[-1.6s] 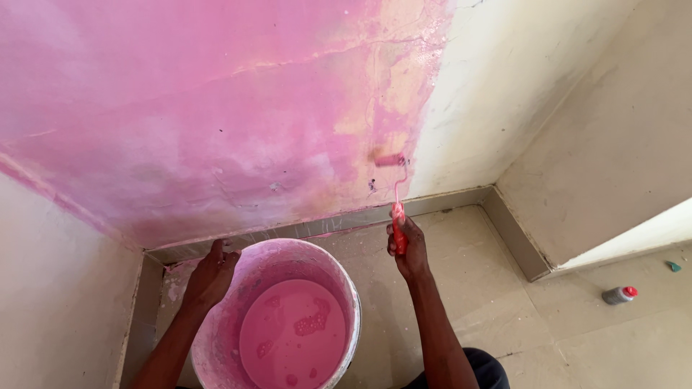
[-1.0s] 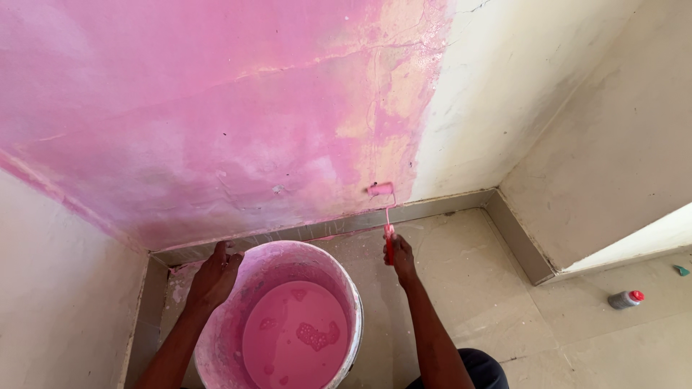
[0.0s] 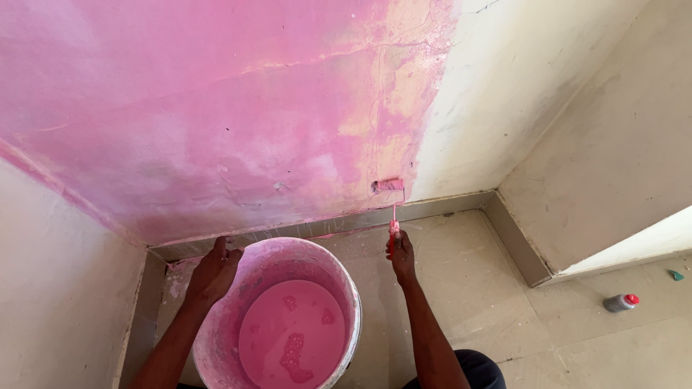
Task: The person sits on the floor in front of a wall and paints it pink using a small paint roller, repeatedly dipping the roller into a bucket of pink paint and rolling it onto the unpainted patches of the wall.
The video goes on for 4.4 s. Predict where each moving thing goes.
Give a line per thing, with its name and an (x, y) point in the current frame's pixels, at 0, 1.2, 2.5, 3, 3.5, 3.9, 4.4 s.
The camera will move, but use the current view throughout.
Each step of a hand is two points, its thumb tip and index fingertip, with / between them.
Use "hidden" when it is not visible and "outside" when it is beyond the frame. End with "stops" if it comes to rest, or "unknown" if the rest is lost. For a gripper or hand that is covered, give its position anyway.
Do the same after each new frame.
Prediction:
small paint roller with red handle: (394, 211) (389, 213) (384, 215) (388, 226) (427, 128) (403, 192) (440, 24)
right hand: (397, 226)/(388, 229) (392, 229)/(386, 232) (383, 233)/(378, 234) (387, 237)/(388, 242) (423, 166)/(433, 158) (401, 218)/(411, 208) (435, 78)/(448, 72)

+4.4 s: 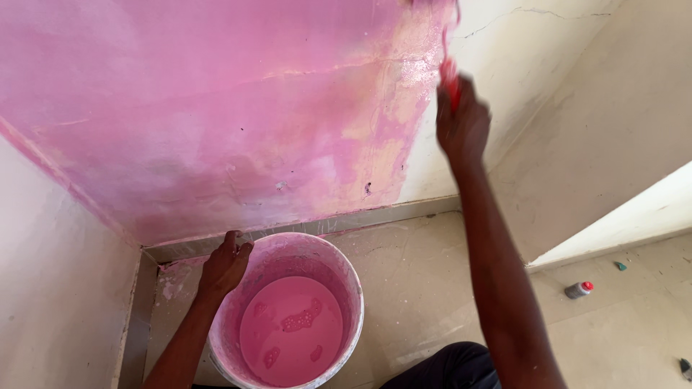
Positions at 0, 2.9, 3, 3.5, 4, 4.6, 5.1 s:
small paint roller with red handle: (446, 45) hidden (369, 31) (354, 207) (373, 113) (354, 228) (356, 211)

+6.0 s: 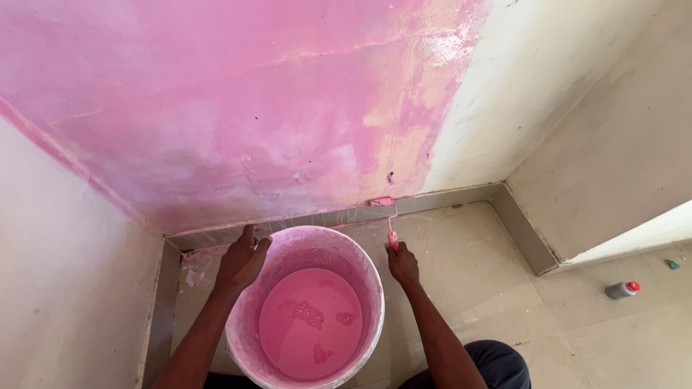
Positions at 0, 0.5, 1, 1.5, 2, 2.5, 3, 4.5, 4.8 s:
small paint roller with red handle: (389, 221) (419, 149) (396, 213) (412, 174) (404, 206) (417, 186) (416, 191) (418, 202) (451, 122)
right hand: (384, 236)/(393, 242) (411, 182)/(420, 191) (392, 231)/(402, 237) (409, 201)/(418, 208) (399, 223)/(409, 230) (417, 207)/(425, 209) (412, 211)/(420, 213) (419, 216)/(428, 224) (448, 157)/(452, 163)

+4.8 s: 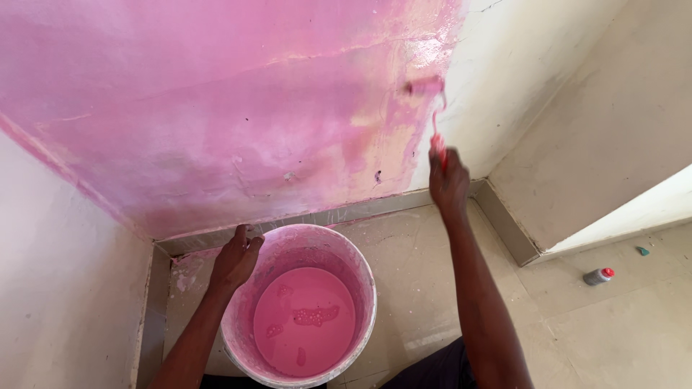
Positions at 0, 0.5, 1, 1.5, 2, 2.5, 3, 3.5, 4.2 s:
small paint roller with red handle: (435, 120) (414, 197) (441, 119) (405, 195) (407, 168) (421, 87) (391, 180) (438, 50) (377, 216)
right hand: (433, 153)/(436, 159) (411, 212)/(418, 218) (439, 148)/(441, 156) (402, 210)/(415, 210) (411, 189)/(420, 198) (406, 124)/(419, 129) (377, 195)/(391, 203) (420, 99)/(433, 113) (370, 232)/(385, 242)

